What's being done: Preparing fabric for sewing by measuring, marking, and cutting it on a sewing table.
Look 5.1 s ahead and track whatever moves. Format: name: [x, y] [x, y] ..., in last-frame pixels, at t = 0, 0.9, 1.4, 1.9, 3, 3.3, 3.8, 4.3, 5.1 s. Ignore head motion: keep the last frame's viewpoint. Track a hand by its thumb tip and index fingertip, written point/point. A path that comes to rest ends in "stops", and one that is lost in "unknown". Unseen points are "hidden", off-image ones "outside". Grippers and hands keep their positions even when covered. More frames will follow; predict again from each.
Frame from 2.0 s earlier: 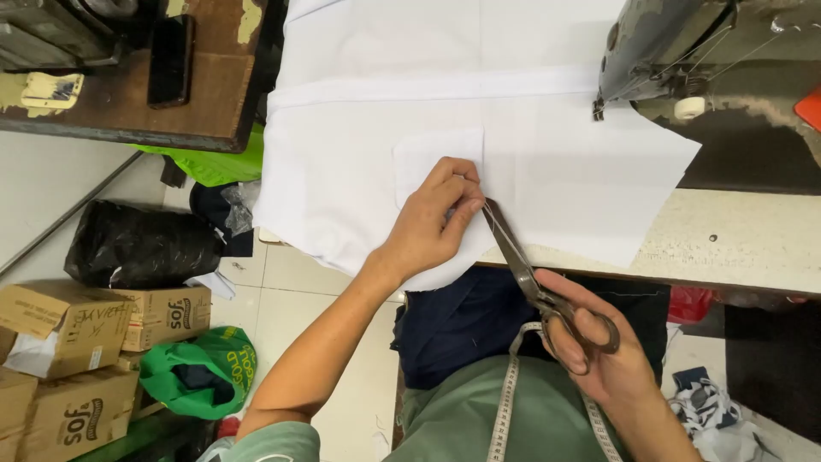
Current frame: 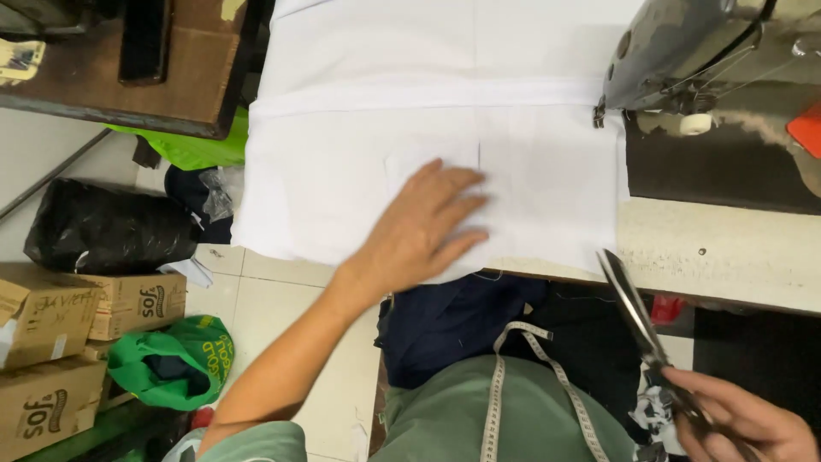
large metal tailor's scissors: [657, 362] [552, 345] hidden hidden [800, 233] stops
white shirt front fabric: [436, 128] [438, 133] [428, 115] [423, 118] [495, 128] [479, 135] [481, 143] [482, 133] [498, 152]
left hand: [485, 231]/[484, 199] [481, 277]/[485, 275] [345, 185]/[332, 161] [316, 208]/[310, 195] [500, 135]/[487, 75] [371, 118]/[339, 75] [319, 149]/[273, 119] [438, 118]/[420, 63] [518, 155]/[512, 98]
right hand: [685, 424]/[661, 366] [605, 376]/[556, 337] unknown

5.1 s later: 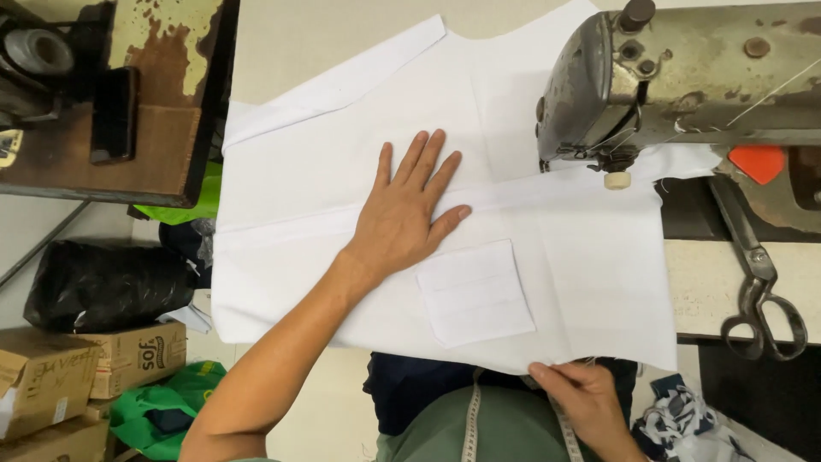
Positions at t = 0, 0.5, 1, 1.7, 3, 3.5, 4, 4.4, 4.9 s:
white shirt front fabric: [455, 199] [469, 202] [432, 204] [433, 181] [436, 184] [436, 184] [436, 184] [436, 184] [441, 179]
yellow and white measuring tape: [475, 398] [475, 398] [475, 398] [475, 398] [475, 398] [514, 388] [525, 400] [527, 375] [518, 339]
left hand: [467, 209]/[457, 154] [470, 213]/[458, 157] [347, 203]/[313, 159] [362, 136]/[339, 87] [422, 286]/[401, 301] [514, 446]/[512, 431] [514, 377]/[526, 373] [519, 358]/[516, 373] [493, 320]/[496, 308]
right hand: [535, 372]/[530, 372] [609, 393]/[610, 372] [559, 268]/[579, 207] [555, 239]/[583, 173] [599, 367]/[589, 343] [507, 375]/[499, 378] [529, 422]/[536, 444] [526, 407]/[517, 370] [522, 345]/[507, 352]

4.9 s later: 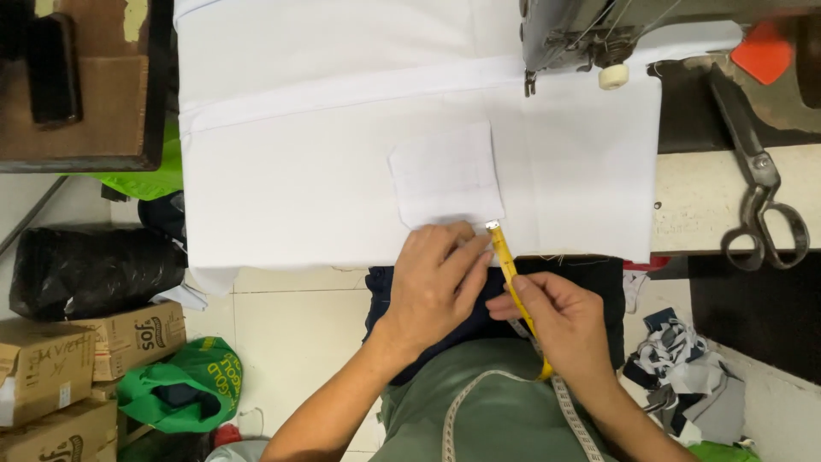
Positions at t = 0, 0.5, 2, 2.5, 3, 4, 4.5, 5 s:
white shirt front fabric: [417, 103] [417, 99] [419, 102] [417, 102] [414, 95] [420, 175] [424, 196] [401, 181]
yellow and white measuring tape: [512, 276] [511, 277] [506, 278] [507, 278] [543, 284] [568, 242] [599, 253] [470, 168]
left hand: [483, 252]/[486, 238] [494, 246]/[501, 221] [496, 241]/[498, 215] [496, 240]/[497, 216] [458, 216]/[457, 196] [397, 70]/[390, 38] [405, 101]/[398, 65] [399, 97]/[410, 60]
right hand: [516, 279]/[501, 288] [515, 278]/[500, 287] [512, 278]/[499, 285] [511, 278]/[498, 287] [545, 279]/[526, 283] [551, 243]/[543, 241] [581, 230]/[567, 236] [428, 94]/[427, 112]

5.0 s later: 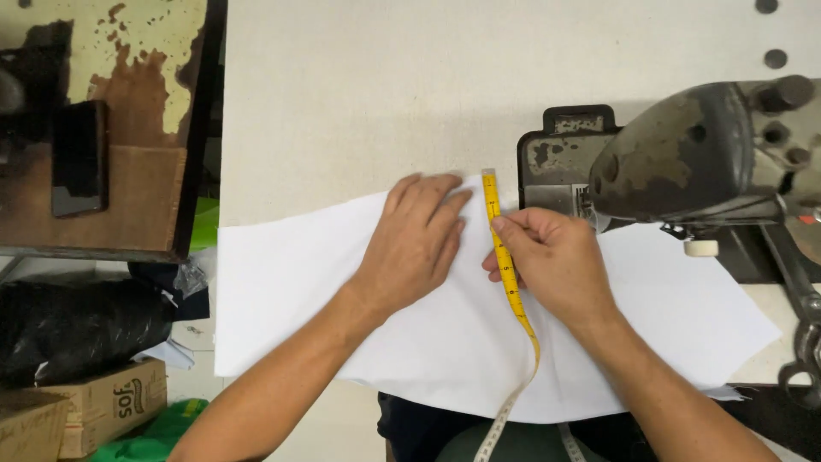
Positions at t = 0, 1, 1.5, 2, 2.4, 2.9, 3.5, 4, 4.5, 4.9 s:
white shirt front fabric: [468, 314] [464, 284] [476, 270] [459, 255] [457, 274] [455, 289] stops
yellow and white measuring tape: [504, 263] [665, 350] [669, 309] [678, 312] [652, 377] [512, 275] [498, 239] [497, 249] [491, 257] [492, 261]
yellow pencil: hidden hidden hidden hidden hidden hidden outside outside outside [634, 286]
right hand: [492, 224]/[488, 237] [683, 327]/[687, 319] [690, 264]/[695, 257] [697, 332]/[695, 308] [670, 358]/[667, 355] [512, 269]/[520, 250] [663, 278]/[658, 267] outside [774, 361]/[783, 383] [619, 306]/[613, 293]

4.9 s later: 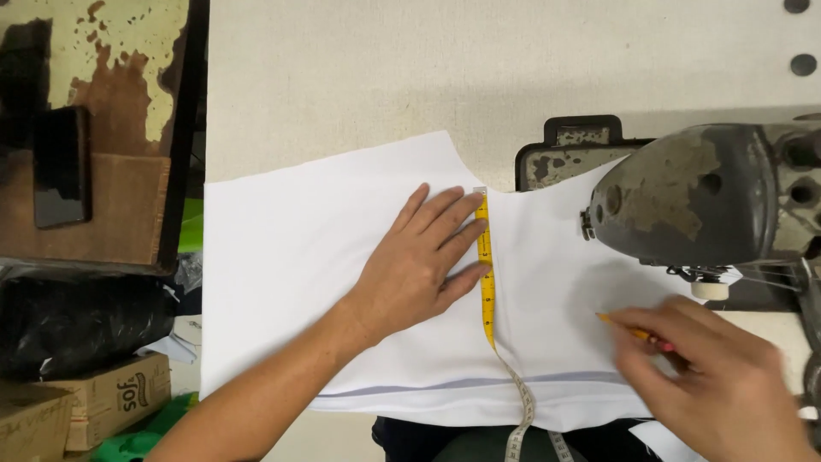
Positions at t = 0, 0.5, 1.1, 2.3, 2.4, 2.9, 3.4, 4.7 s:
white shirt front fabric: [455, 314] [455, 314] [455, 314] [493, 263] [512, 283] [499, 276] [485, 274] [539, 297]
yellow and white measuring tape: [488, 282] [485, 282] [485, 281] [476, 304] [453, 364] [462, 347] [459, 365] [471, 406]
yellow pencil: [639, 334] [529, 248] [533, 250] hidden hidden [574, 412] [595, 414] hidden
left hand: [488, 265]/[484, 226] [484, 269]/[478, 217] [486, 270]/[478, 219] [483, 246]/[463, 184] [496, 272]/[488, 205] [562, 295]/[580, 213] [537, 282]/[514, 197] [553, 328]/[539, 248]
right hand: [621, 336]/[616, 322] [523, 241]/[521, 237] [525, 243]/[522, 244] [666, 224]/[675, 230] [746, 253]/[733, 244] [540, 402]/[549, 409] [572, 427]/[574, 390] [614, 357]/[650, 275]

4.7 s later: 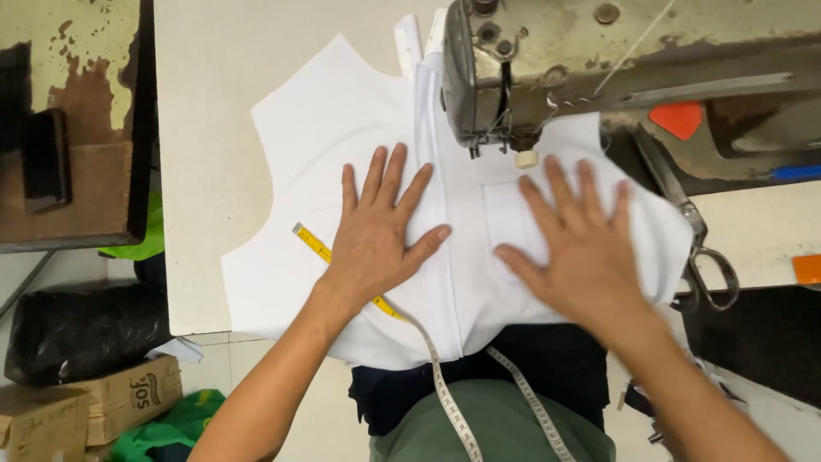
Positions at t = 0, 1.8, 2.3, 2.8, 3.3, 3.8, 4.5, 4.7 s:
yellow and white measuring tape: [382, 304] [381, 304] [381, 304] [340, 309] [393, 375] stops
small white fabric pocket piece: hidden outside [512, 358] [531, 322] [430, 349] [343, 327] [391, 308] [408, 336]
left hand: [449, 232]/[428, 165] [299, 251]/[288, 218] [508, 352]/[524, 348] [405, 385]/[393, 362] [391, 318]/[402, 309] [341, 334]/[349, 329] [394, 308]/[400, 293] [388, 326]/[392, 322]
right hand: [500, 249]/[525, 177] outside [527, 417]/[534, 404] [541, 314]/[538, 289] [499, 317]/[486, 298] [511, 269]/[519, 218] [409, 322]/[412, 281] [580, 299]/[581, 270]

